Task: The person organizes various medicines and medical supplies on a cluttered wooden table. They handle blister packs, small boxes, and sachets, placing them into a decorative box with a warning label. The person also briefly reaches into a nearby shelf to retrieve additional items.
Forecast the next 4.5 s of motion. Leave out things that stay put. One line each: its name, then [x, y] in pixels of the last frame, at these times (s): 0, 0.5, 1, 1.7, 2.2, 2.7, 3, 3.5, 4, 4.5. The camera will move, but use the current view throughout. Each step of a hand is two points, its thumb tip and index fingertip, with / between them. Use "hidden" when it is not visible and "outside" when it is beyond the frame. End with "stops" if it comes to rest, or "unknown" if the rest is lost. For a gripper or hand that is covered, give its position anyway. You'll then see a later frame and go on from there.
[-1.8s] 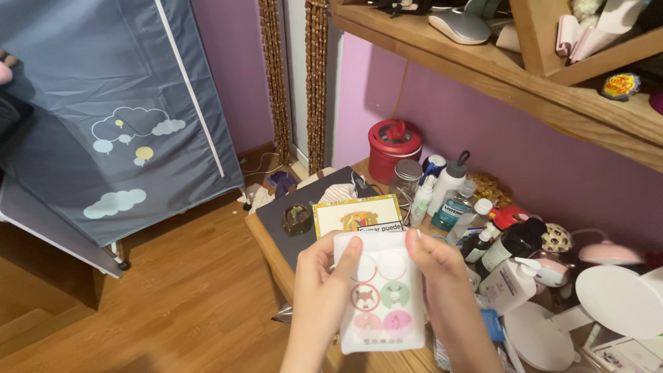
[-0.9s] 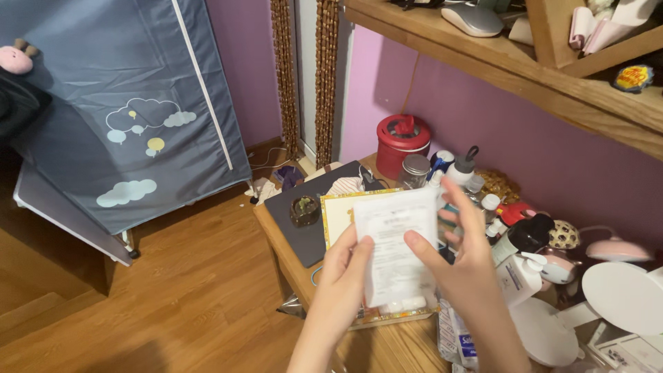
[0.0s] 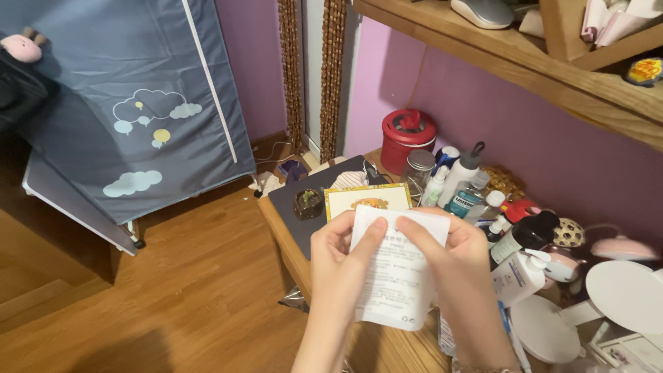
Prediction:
small pouch of animal stickers: [397, 267] [367, 264] [360, 265] [348, 265] [366, 267] [395, 273] [421, 282] [411, 274] [384, 227] [367, 244]
left hand: [382, 223]/[387, 221] [355, 218]/[359, 216] [347, 221]/[351, 224] [344, 230]/[343, 228] [364, 235]/[362, 234] [382, 249]/[380, 243] [375, 266]/[373, 250] [378, 245]/[384, 233] [386, 242]/[387, 215] [327, 225]/[349, 216]
right hand: [404, 225]/[401, 217] [404, 228]/[402, 224] [407, 233]/[404, 227] [395, 249]/[397, 244] [402, 251]/[404, 242] [406, 251]/[407, 243] [432, 246]/[429, 239] [450, 237]/[449, 233] [395, 242]/[389, 226] [434, 222]/[428, 192]

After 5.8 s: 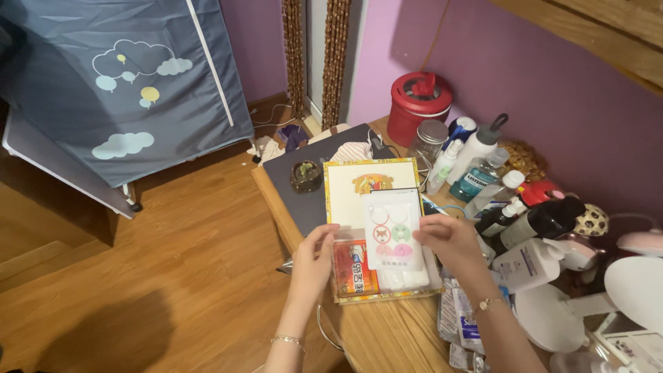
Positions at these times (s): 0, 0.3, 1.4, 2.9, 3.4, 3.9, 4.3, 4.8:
small pouch of animal stickers: [394, 231] [384, 243] [358, 264] [355, 269] [355, 271] [353, 272] [351, 273] [356, 269]
left hand: [331, 235]/[337, 229] [332, 258]/[339, 234] [327, 264]/[335, 234] [328, 267]/[333, 241] [326, 270]/[334, 246] [329, 270]/[333, 246] [332, 268]/[332, 244] [335, 268]/[329, 237]
right hand: [417, 237]/[418, 226] [405, 248]/[407, 238] [367, 270]/[365, 250] [376, 293]/[351, 264] [366, 284]/[343, 269] [364, 289]/[339, 265] [360, 294]/[338, 265] [362, 276]/[354, 258]

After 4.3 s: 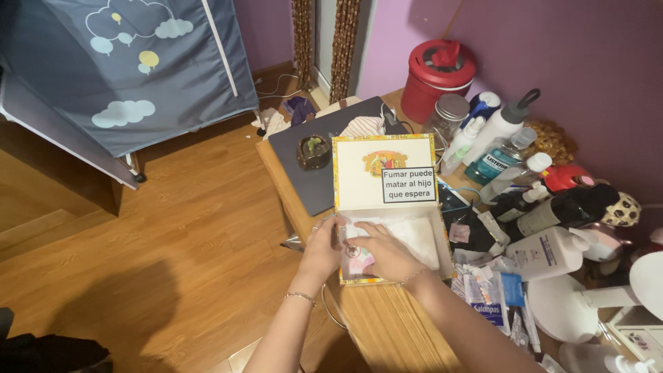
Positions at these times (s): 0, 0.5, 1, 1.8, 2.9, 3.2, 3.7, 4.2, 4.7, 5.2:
small pouch of animal stickers: [360, 252] [366, 248] [364, 247] [364, 244] [374, 245] stops
left hand: [341, 246]/[342, 222] [344, 247]/[339, 214] [343, 248]/[339, 214] [340, 247]/[339, 214] [335, 222]/[332, 208] [393, 216]/[392, 202] [454, 245]/[456, 220] [496, 257]/[508, 246] [469, 257]/[479, 252] [467, 258]/[465, 252]
right hand: [369, 273]/[348, 243] [371, 256]/[364, 237] [389, 253]/[386, 252] [363, 253]/[351, 252] [551, 275]/[529, 264] [590, 295]/[567, 281] outside/[659, 360] outside outside outside

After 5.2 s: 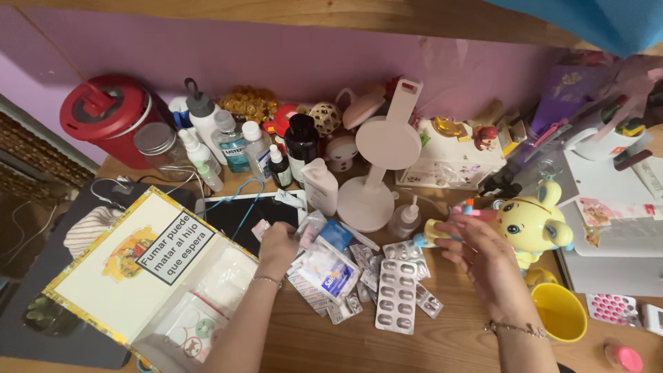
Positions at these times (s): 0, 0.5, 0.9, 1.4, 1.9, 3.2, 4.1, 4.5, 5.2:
large white printed sachet: [314, 233] [316, 241] [314, 248] [305, 234] [301, 247] [299, 256] [235, 265] [246, 274] [178, 337]
left hand: [298, 235]/[294, 231] [306, 237]/[302, 231] [300, 238]/[296, 232] [277, 230]/[275, 224] [275, 235]/[273, 236] [280, 255]/[277, 253] [173, 276]/[172, 263] [40, 345]/[36, 330] [143, 344]/[144, 319]
right hand: [471, 227]/[453, 215] [449, 235]/[434, 223] [437, 242]/[421, 229] [417, 248]/[401, 234] [311, 310]/[311, 252] [349, 265]/[349, 241] [263, 260]/[263, 238] [263, 261]/[253, 216] [219, 295]/[213, 232]

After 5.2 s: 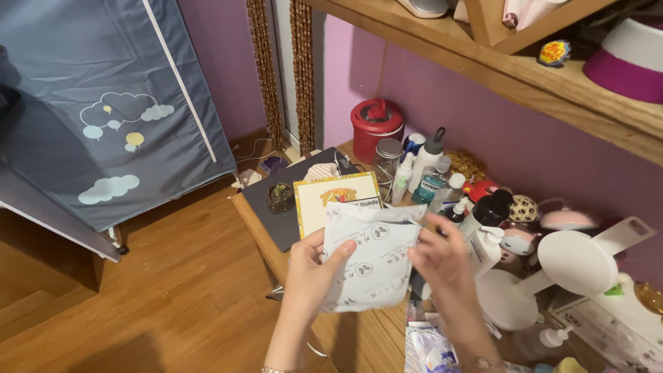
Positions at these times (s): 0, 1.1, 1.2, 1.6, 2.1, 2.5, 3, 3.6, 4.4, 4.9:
large white printed sachet: [369, 257] [397, 286] [394, 282] [367, 256] [347, 253] [353, 259] [353, 260] [353, 258] [335, 243] [343, 239]
left hand: [351, 244]/[355, 234] [379, 274]/[382, 265] [377, 272]/[380, 264] [350, 258]/[355, 254] [335, 260]/[341, 256] [338, 269]/[348, 256] [338, 272]/[354, 254] [340, 255]/[339, 243] [306, 261]/[319, 247] [320, 260]/[326, 248]
right hand: [411, 253]/[426, 217] [429, 263]/[423, 253] [433, 261]/[433, 242] [429, 249]/[430, 254] [385, 266]/[380, 260] [378, 274]/[377, 263] [377, 276]/[379, 259] [392, 238]/[395, 230] [386, 241]/[373, 247] [386, 246]/[374, 242]

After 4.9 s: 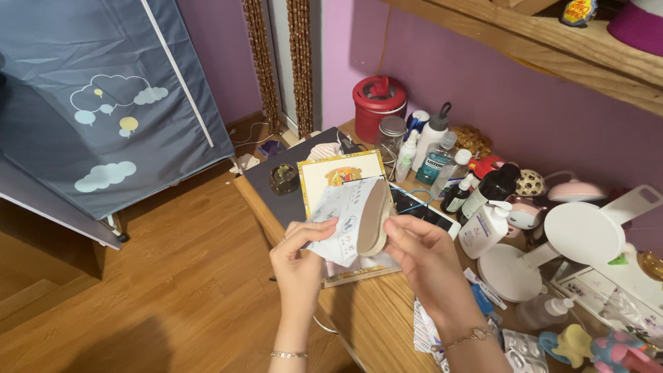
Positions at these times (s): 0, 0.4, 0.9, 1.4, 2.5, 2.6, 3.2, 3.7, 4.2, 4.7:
large white printed sachet: [350, 221] [351, 223] [372, 235] [370, 240] [368, 231] [372, 233] [376, 241] [349, 244] [342, 237] [374, 240]
left hand: [326, 243]/[333, 230] [332, 244]/[337, 231] [359, 242]/[359, 235] [360, 231]/[358, 221] [359, 224]/[358, 217] [360, 224]/[362, 218] [356, 230]/[354, 219] [323, 218]/[309, 197] [318, 215]/[302, 193] [350, 231]/[346, 213]
right hand: [394, 227]/[381, 223] [394, 225]/[385, 216] [413, 213]/[411, 195] [405, 229]/[403, 214] [438, 208]/[440, 184] [426, 212]/[420, 189] [426, 215]/[423, 206] [397, 215]/[394, 198] [382, 232]/[381, 203] [410, 221]/[413, 199]

